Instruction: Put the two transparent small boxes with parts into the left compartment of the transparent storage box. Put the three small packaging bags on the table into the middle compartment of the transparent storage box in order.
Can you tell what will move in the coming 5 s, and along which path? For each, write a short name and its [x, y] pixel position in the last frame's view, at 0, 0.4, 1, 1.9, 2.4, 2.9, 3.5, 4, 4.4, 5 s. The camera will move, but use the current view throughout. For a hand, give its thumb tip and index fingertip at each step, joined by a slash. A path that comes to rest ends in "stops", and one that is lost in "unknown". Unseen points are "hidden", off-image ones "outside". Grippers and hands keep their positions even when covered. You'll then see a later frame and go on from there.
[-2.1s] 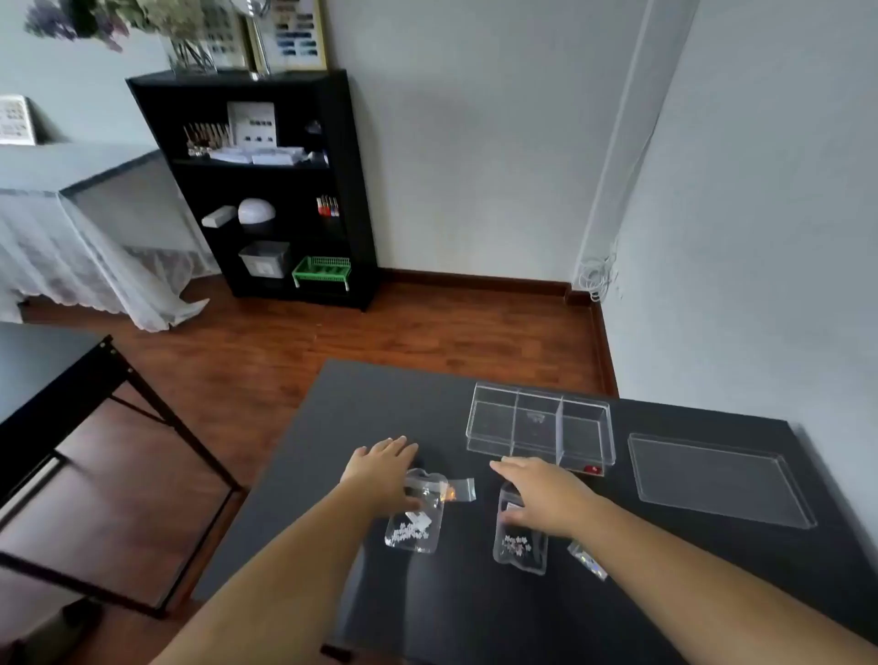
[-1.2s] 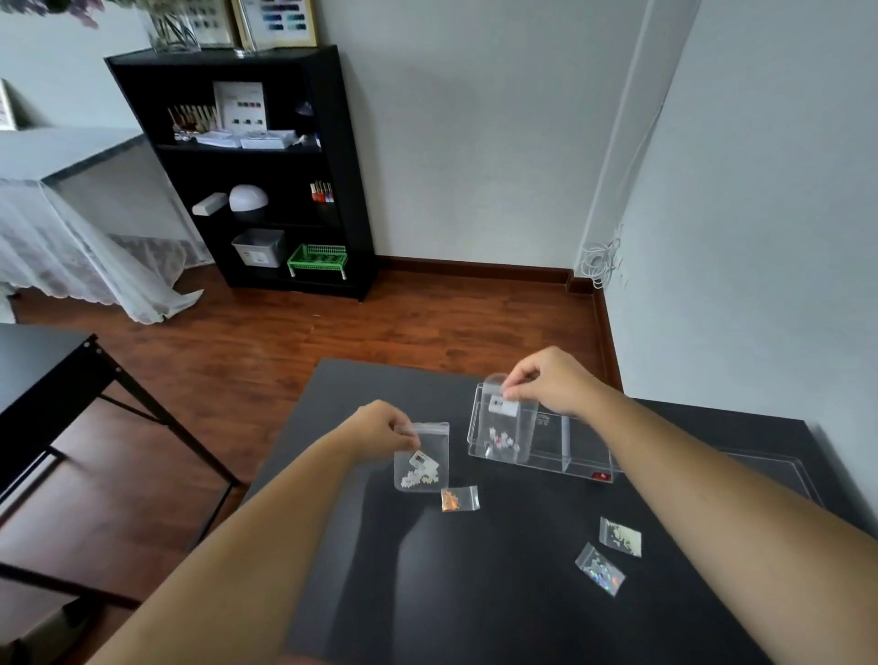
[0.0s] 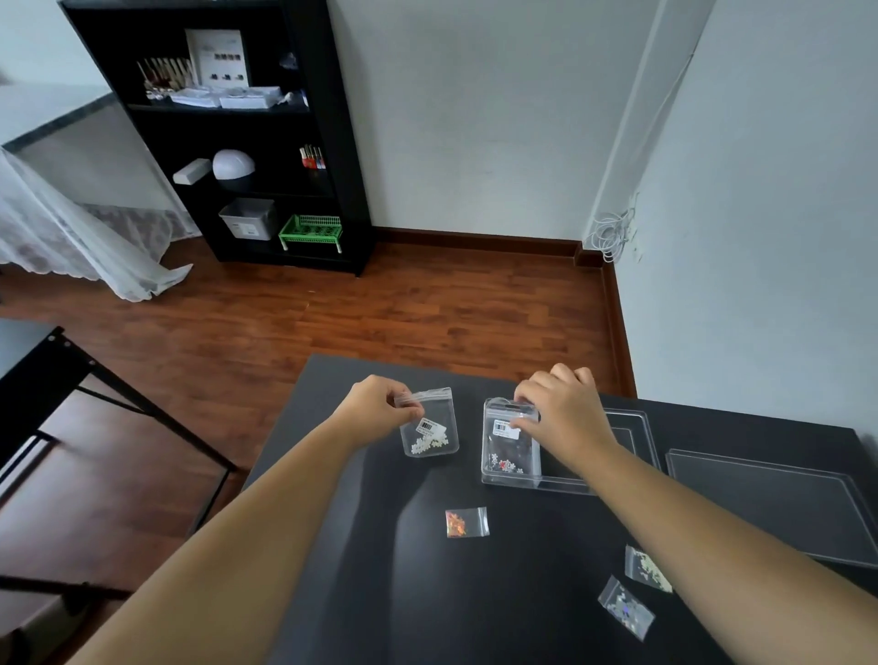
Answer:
clear pouch of white parts: [429, 422] [443, 424] [490, 396] [512, 445] [512, 444] [512, 445] [513, 437] stops
small bag of orange pieces: [466, 522] [466, 522] [466, 522] [466, 522] [466, 522] [466, 522] [475, 521] [498, 500] [519, 481] [561, 474]
small bag of blue iridescent pieces: [626, 607] [626, 607] [626, 607] [626, 607] [626, 607] [626, 607] [617, 607] [626, 602] [628, 610] [607, 451]
left hand: [420, 411]/[415, 419] [434, 410]/[428, 418] [469, 387]/[470, 385] [507, 437]/[501, 396] [508, 448]/[505, 417] [508, 447]/[505, 422] [480, 539]/[476, 499] [457, 538]/[469, 535] [532, 478]/[533, 482] [567, 462]/[562, 464]
right hand: [512, 426]/[521, 404] [507, 452]/[511, 427] [533, 411]/[527, 405] [521, 428]/[531, 412] [519, 455]/[518, 421] [523, 443]/[519, 419] [641, 628]/[586, 591] [643, 639]/[632, 608] [644, 614]/[633, 601] [625, 447]/[626, 446]

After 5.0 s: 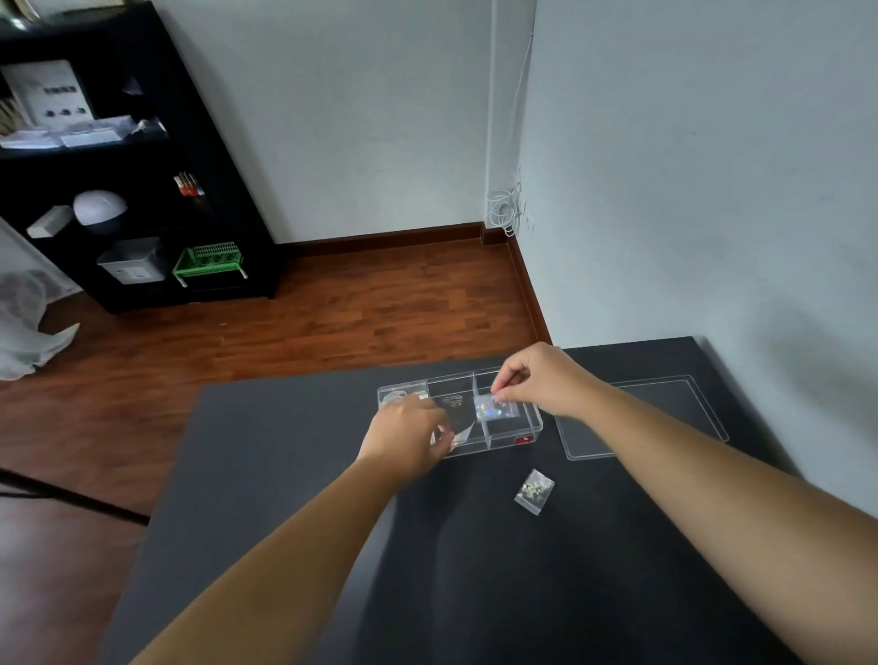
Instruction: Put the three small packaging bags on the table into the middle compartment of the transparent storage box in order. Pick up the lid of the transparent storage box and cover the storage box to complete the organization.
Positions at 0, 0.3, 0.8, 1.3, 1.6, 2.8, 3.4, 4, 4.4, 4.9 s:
small bag of blue iridescent pieces: [495, 406] [465, 422] stops
small bag with cream card and studs: [535, 491] [535, 491] [535, 491] [541, 485] [540, 476] [456, 419] stops
transparent storage box lid: [645, 415] [645, 415] [645, 415] [645, 415] [645, 415] [645, 415] [656, 432] [608, 353] [488, 361] [458, 403]
left hand: [450, 425]/[448, 428] [422, 465]/[435, 447] [409, 466]/[434, 453] [412, 460]/[436, 450] [416, 451]/[435, 444] [579, 456]/[590, 439] [600, 452]/[602, 456] [531, 328]/[548, 334] [411, 376]/[398, 361] [379, 416]/[384, 393]
right hand: [493, 397]/[493, 397] [467, 396]/[460, 384] [540, 469]/[537, 460] [536, 493]/[555, 494] [534, 488]/[548, 484] [648, 447]/[646, 434] [702, 468]/[708, 471] [702, 348]/[704, 347] [568, 360]/[570, 361] [534, 395]/[530, 397]

